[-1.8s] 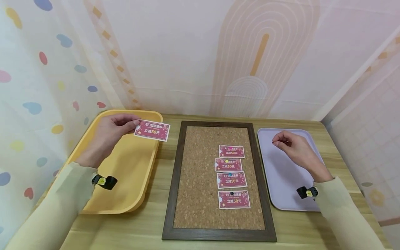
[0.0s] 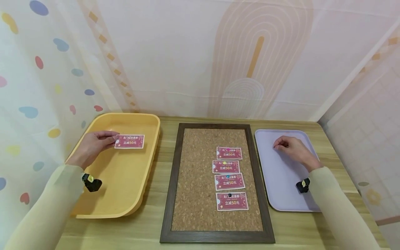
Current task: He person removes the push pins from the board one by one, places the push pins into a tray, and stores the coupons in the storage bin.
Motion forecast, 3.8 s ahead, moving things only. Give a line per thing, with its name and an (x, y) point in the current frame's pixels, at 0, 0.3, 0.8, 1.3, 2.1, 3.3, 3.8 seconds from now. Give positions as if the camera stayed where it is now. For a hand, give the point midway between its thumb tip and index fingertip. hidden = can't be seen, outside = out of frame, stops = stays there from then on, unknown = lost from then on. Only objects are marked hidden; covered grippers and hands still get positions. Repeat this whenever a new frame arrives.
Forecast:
left hand: (111, 137) (112, 139) (110, 142) (110, 142) (119, 131) (185, 144) (203, 150)
right hand: (265, 147) (264, 147) (263, 147) (263, 148) (263, 142) (237, 145) (226, 148)

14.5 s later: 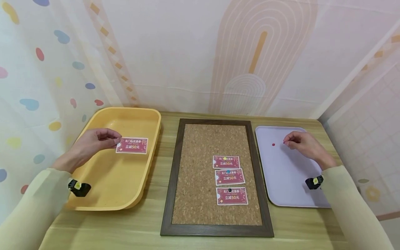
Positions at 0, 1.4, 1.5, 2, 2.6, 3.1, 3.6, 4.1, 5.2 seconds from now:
pink coupon: (132, 145) (127, 154) stops
left hand: (112, 140) (109, 150) (108, 150) (107, 150) (108, 135) (121, 131) (143, 138) (171, 147) (208, 160)
right hand: (275, 143) (271, 146) (271, 146) (271, 146) (271, 144) (265, 145) (256, 146) (242, 151) (222, 156)

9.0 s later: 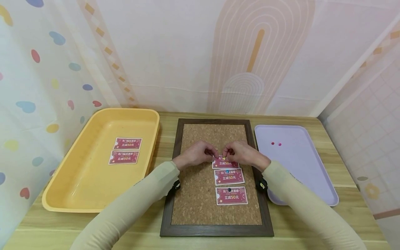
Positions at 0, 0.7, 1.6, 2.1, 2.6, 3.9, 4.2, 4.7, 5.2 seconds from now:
pink coupon: (226, 162) (226, 162) (226, 163) (226, 162) (225, 160) (223, 154) (221, 153) (216, 150) (202, 153)
yellow push pin: (224, 158) (224, 158) (224, 158) (226, 158) (227, 155) hidden (242, 148) (249, 147) (257, 147)
left hand: (207, 158) (208, 157) (207, 158) (207, 158) (206, 156) (203, 147) (200, 147) (194, 146) (180, 146)
right hand: (216, 158) (216, 158) (216, 158) (217, 158) (218, 155) (228, 149) (234, 148) (241, 147) (247, 147)

